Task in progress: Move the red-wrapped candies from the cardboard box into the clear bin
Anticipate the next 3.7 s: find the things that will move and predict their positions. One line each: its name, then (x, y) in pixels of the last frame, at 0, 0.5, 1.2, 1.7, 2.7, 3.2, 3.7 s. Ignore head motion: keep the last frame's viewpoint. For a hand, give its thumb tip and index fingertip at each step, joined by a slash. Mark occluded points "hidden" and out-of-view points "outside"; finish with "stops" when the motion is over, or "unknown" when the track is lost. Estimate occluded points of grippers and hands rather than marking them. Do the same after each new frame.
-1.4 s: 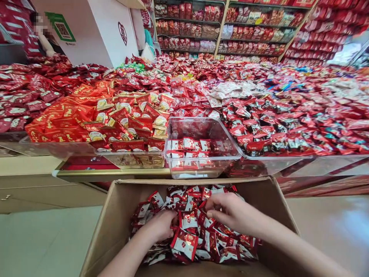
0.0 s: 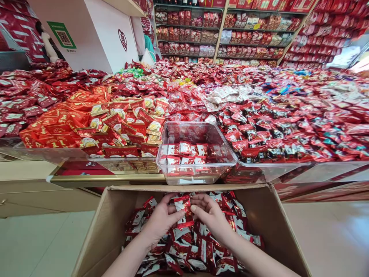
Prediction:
red and white wrapped candy: (183, 210) (183, 211) (192, 144) (185, 148) hidden hidden hidden
red and white wrapped candy: hidden hidden hidden hidden hidden (187, 219) (198, 220)
left hand: (186, 212)/(181, 194) (186, 211)/(184, 200) (183, 221)/(184, 217) (178, 229)/(182, 223) (172, 228)/(173, 213) (188, 224)/(186, 209) (197, 230)/(194, 202)
right hand: (193, 208)/(192, 201) (189, 220)/(191, 213) (205, 152)/(200, 153) (195, 152)/(193, 152) (179, 149)/(177, 148) (201, 220)/(196, 215) (204, 210)/(207, 214)

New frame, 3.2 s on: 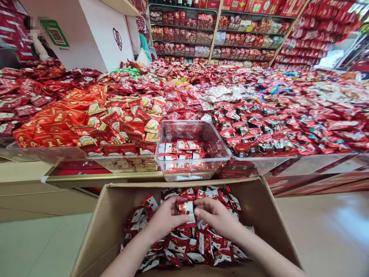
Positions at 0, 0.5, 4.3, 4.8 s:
red and white wrapped candy: (186, 212) (197, 212) hidden hidden
left hand: (188, 217)/(185, 203) (196, 221)/(193, 195) unknown
right hand: (199, 211)/(195, 208) (202, 202)/(205, 206) (184, 149)/(182, 144) (188, 146)/(187, 145)

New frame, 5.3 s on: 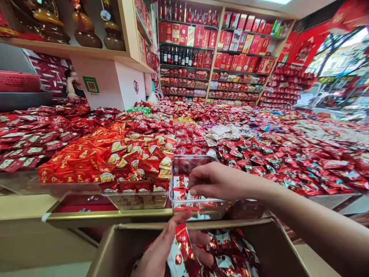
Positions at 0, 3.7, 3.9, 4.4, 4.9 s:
red and white wrapped candy: hidden (196, 251) (197, 255) (202, 272) (208, 264)
left hand: (178, 223)/(192, 216) outside/(190, 265) outside/(192, 266) (198, 270)/(188, 247) (210, 274)/(203, 254)
right hand: (193, 192)/(192, 192) (187, 198)/(193, 199) (193, 197)/(194, 197) (220, 274)/(217, 269) outside/(213, 266)

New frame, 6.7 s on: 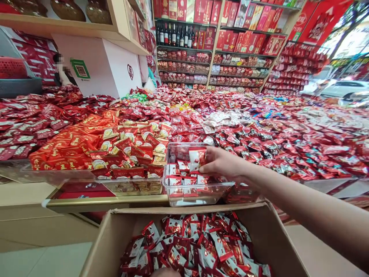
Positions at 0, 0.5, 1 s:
red and white wrapped candy: (197, 159) (174, 181) hidden
right hand: (199, 171)/(195, 159) (176, 196)/(174, 191) (177, 196)/(176, 196)

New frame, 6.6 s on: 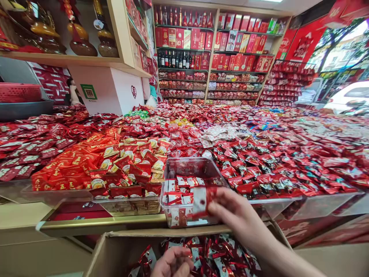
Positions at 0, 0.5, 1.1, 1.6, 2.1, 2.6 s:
red and white wrapped candy: (203, 201) (174, 174) hidden hidden hidden hidden
red and white wrapped candy: hidden hidden hidden (154, 262) (192, 275) outside
right hand: (207, 206)/(204, 201) (174, 182)/(175, 173) (176, 181)/(177, 179) outside (200, 259)/(198, 276) (205, 268)/(203, 252)

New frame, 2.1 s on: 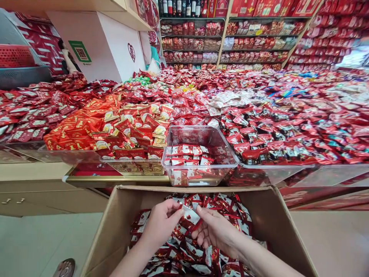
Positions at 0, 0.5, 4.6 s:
left hand: (184, 210)/(184, 213) (190, 218)/(188, 206) unknown
right hand: (196, 209)/(194, 220) (200, 215)/(199, 204) (199, 232)/(191, 222)

